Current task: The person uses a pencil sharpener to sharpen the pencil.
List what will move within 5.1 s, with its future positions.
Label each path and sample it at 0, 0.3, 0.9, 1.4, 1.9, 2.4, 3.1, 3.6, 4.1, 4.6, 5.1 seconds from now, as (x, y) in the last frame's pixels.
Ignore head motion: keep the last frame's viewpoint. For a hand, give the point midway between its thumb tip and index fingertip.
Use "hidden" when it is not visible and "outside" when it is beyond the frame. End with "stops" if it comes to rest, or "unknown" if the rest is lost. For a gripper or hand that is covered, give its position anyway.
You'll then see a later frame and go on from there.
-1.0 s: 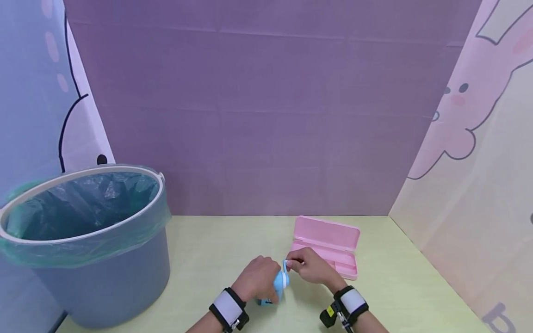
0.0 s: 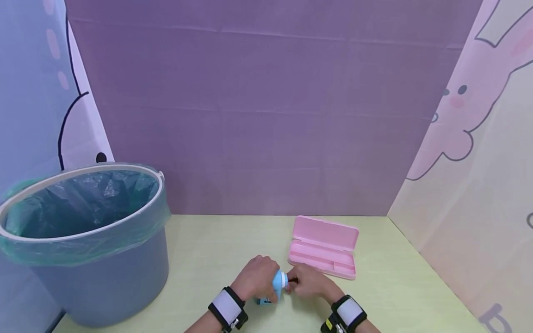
right hand: (285, 282) (286, 290) (290, 295) (290, 288) (289, 274) (286, 263) (282, 262) (286, 278) (287, 288) (290, 295) (290, 282)

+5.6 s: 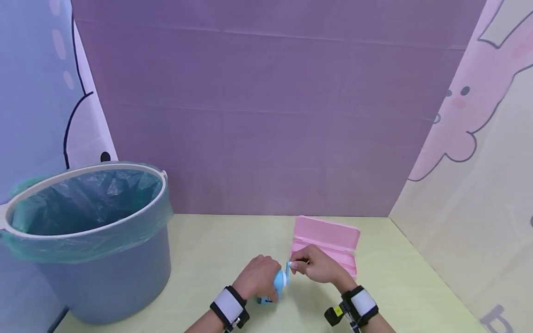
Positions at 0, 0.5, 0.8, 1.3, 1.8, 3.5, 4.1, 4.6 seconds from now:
short orange pencil: hidden hidden hidden hidden hidden (248, 278) (246, 278) (225, 277)
left hand: (274, 282) (273, 283) (273, 283) (273, 283) (278, 280) (247, 273) (243, 274) (218, 276)
right hand: (288, 263) (285, 265) (287, 275) (291, 288) (289, 282) (261, 274) stops

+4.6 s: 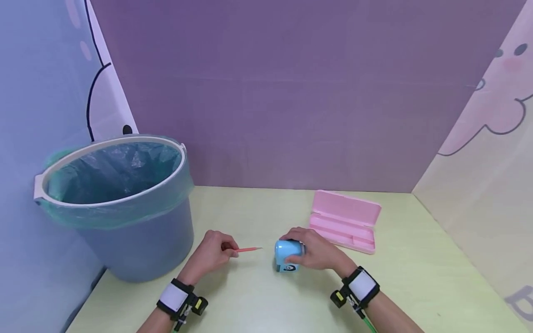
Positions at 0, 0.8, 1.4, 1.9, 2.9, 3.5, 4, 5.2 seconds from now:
blue hand-crank pencil sharpener: (288, 254) (290, 255) (290, 255) (290, 255) (290, 255) (290, 250) (291, 244) (293, 248)
short orange pencil: (245, 250) (287, 199) (312, 191) (343, 220) (343, 229) stops
left hand: (238, 248) (283, 208) (273, 211) (254, 231) (261, 240) (273, 243) (278, 246) (277, 252)
right hand: (280, 248) (284, 201) (306, 194) (334, 219) (295, 232) (284, 244) (284, 238) (287, 244)

